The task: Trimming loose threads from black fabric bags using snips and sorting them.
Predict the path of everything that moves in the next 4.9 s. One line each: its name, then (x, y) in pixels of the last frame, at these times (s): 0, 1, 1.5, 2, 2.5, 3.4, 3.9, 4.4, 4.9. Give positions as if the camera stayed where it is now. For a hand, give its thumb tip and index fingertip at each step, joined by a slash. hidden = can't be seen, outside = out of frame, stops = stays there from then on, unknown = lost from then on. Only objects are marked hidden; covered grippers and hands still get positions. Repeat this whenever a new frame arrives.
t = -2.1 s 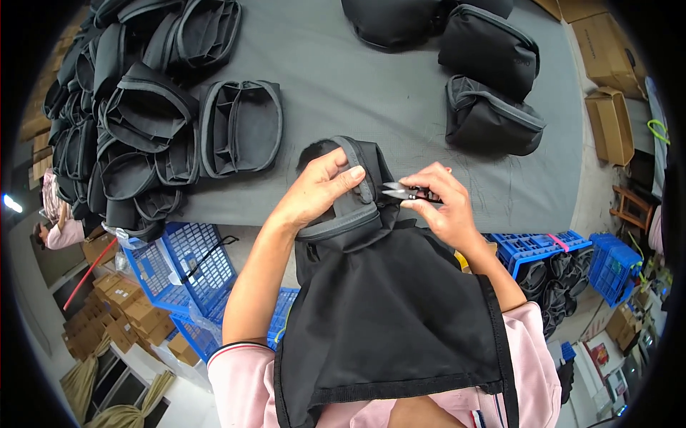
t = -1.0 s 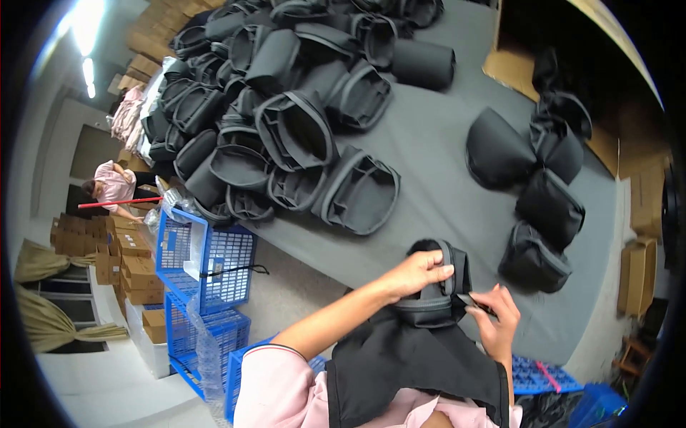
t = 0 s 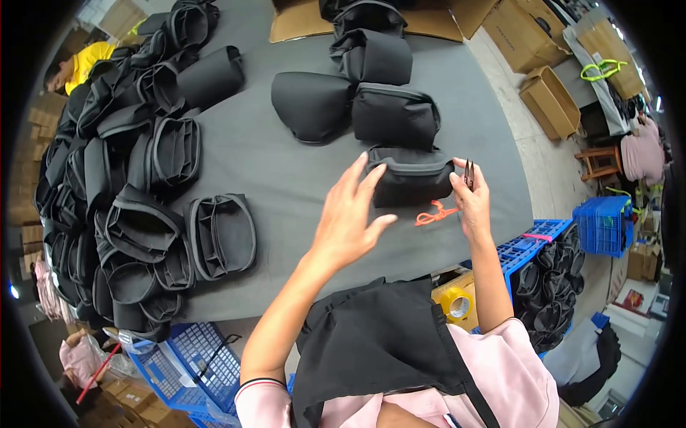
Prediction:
black thread snips with orange cord: (469, 175) (388, 228) (371, 232) (371, 243) (366, 244) (373, 260) (365, 262) (360, 256) (367, 236)
black fabric bag with gray zipper: (411, 177) (321, 231) (302, 232) (300, 231) (302, 233) (304, 231) (306, 232) (307, 227) (312, 229)
left hand: (388, 214)/(377, 166) (362, 256)/(337, 240) (333, 231)/(328, 234) (333, 232)/(329, 233) (337, 231)/(333, 232) (346, 227)/(326, 245) (348, 228)/(330, 243) (352, 226)/(330, 235) (340, 270)/(320, 242)
right hand: (452, 175)/(455, 163) (375, 232)/(377, 234) (356, 242)/(356, 240) (368, 251)/(367, 238) (369, 251)/(370, 237) (371, 266)/(372, 253) (367, 268)/(367, 256) (362, 263)/(361, 250) (351, 246)/(348, 233)

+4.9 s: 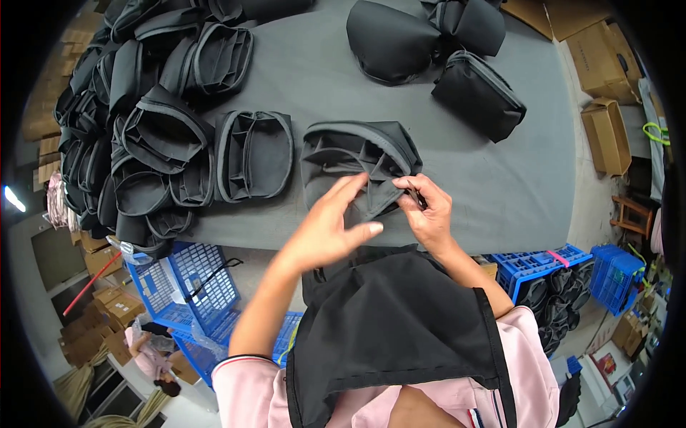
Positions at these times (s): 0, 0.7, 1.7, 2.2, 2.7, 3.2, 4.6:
black thread snips with orange cord: (416, 195) (399, 219) (401, 238) (409, 229) (403, 235) (405, 214) (433, 187)
black fabric bag with gray zipper: (359, 169) (344, 226) (339, 218) (343, 223) (340, 226) (342, 215) (347, 179)
left hand: (378, 223)/(364, 185) (387, 278)/(381, 270) (387, 251)/(378, 237) (377, 241)/(379, 241) (368, 239)/(377, 239) (354, 211)/(365, 210) (384, 194)/(381, 163)
right hand: (395, 200)/(397, 184) (381, 223)/(405, 226) (409, 246)/(404, 231) (405, 240)/(401, 227) (398, 242)/(396, 228) (405, 221)/(403, 209) (417, 187)/(416, 185)

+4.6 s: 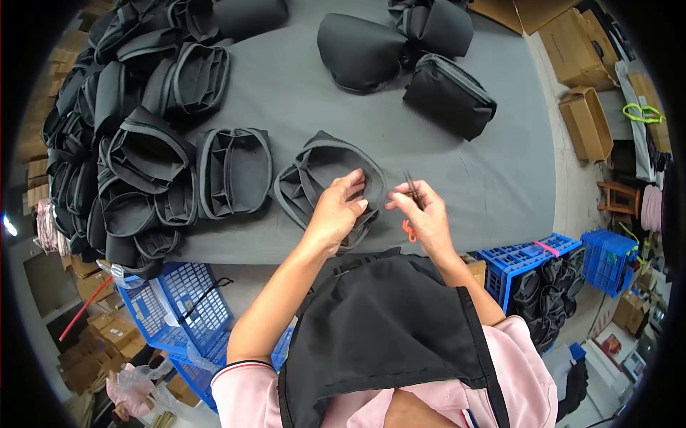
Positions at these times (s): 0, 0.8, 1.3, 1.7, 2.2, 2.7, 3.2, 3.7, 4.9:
black thread snips with orange cord: (414, 192) (416, 211) (396, 221) (397, 223) (400, 218) (381, 212) (389, 216) (383, 194) (377, 183)
black fabric bag with gray zipper: (329, 189) (327, 221) (327, 224) (327, 223) (324, 222) (325, 230) (324, 233) (326, 233) (330, 236)
left hand: (366, 202)/(361, 173) (368, 196)/(353, 196) (367, 199)/(353, 196) (368, 199)/(353, 195) (377, 243)/(350, 222) (353, 227)/(350, 218) (357, 223)/(349, 212) (357, 226)/(353, 216) (364, 230)/(360, 220)
right hand: (397, 193)/(397, 191) (401, 215)/(407, 201) (390, 227)/(394, 212) (392, 225)/(394, 211) (389, 222)/(393, 209) (371, 223)/(375, 216) (377, 226)/(375, 220) (363, 195)/(365, 196) (364, 192)/(363, 192)

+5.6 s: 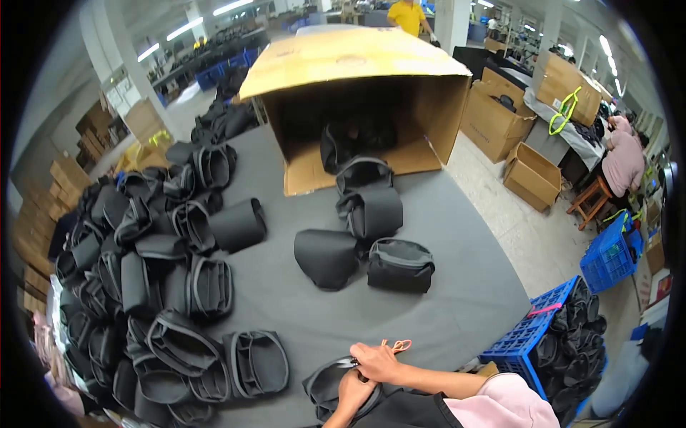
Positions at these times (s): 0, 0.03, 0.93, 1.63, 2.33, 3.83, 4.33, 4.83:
black thread snips with orange cord: (353, 364) (349, 361) (352, 342) (384, 350) (372, 359) (373, 365) (389, 371) (381, 377)
black fabric bag with gray zipper: (339, 388) (336, 385) (341, 373) (349, 378) (352, 387) stops
left hand: (376, 375)/(364, 374) (376, 373)/(365, 373) (378, 359)/(366, 353) (367, 369)/(358, 352) (371, 379)/(364, 365) (372, 383)/(366, 366) (355, 366)/(350, 368) (353, 366)/(351, 364)
right hand: (355, 361)/(356, 355) (356, 358)/(356, 354) (364, 347)/(359, 341) (377, 354)/(378, 344) (375, 364)/(370, 354) (380, 365)/(372, 359) (389, 376)/(385, 367) (383, 379)/(378, 371)

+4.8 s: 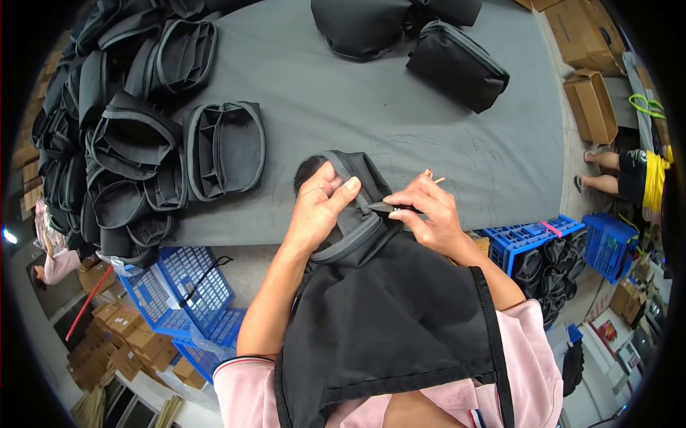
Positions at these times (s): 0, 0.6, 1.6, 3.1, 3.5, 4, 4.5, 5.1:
black thread snips with orange cord: (393, 208) (434, 178) (510, 73) (401, 152) (415, 169) (403, 169) (397, 166) (414, 187)
black fabric bag with gray zipper: (345, 208) (376, 198) hidden hidden hidden hidden hidden hidden
black fabric bag with gray zipper: (458, 65) (458, 65) (457, 62) (320, 164) (323, 163) (324, 162) (326, 159) (331, 155)
left hand: (359, 177)/(357, 173) (319, 161)/(335, 157) (316, 124)/(315, 99) (383, 173)/(356, 194) (375, 170)/(353, 194) (377, 171)/(362, 184) (378, 171)/(363, 182) (380, 155)/(361, 178)
right hand: (394, 212)/(392, 197) (423, 190)/(428, 167) (486, 66)/(501, 66) (379, 159)/(381, 160) (396, 173)/(402, 158) (398, 175)/(405, 157) (400, 176)/(403, 159) (410, 193)/(410, 180)

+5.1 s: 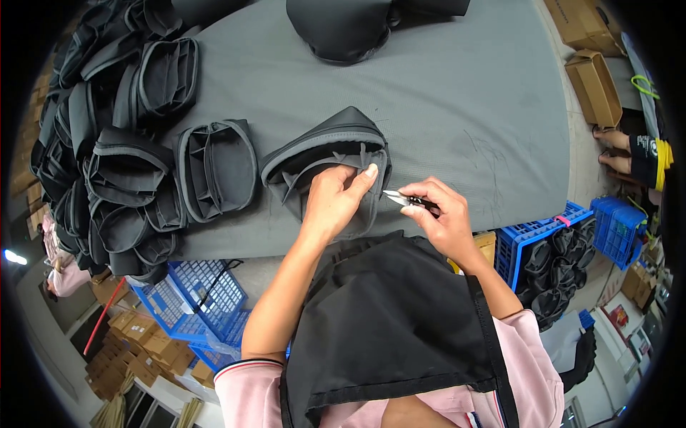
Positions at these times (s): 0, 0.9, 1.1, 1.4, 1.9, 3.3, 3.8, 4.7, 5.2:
black thread snips with orange cord: (411, 200) (405, 211) (411, 194) (398, 191) (399, 211) (381, 177) (401, 210) (393, 212) (391, 213)
black fabric bag with gray zipper: (327, 166) (329, 170) (329, 173) (331, 177) (340, 209) (329, 221) (336, 216) stops
left hand: (374, 168)/(357, 191) (384, 172)/(362, 189) (382, 190)/(365, 185) (364, 222)/(356, 194) (375, 248)/(375, 243) (382, 236)/(378, 243) (368, 237)/(379, 222) (357, 244)/(370, 226) (346, 236)/(363, 219)
right hand: (406, 206)/(405, 193) (408, 219)/(406, 202) (399, 207)/(395, 187) (386, 199)/(379, 186) (394, 228)/(394, 220) (389, 167)/(374, 162) (400, 219)/(396, 205) stops

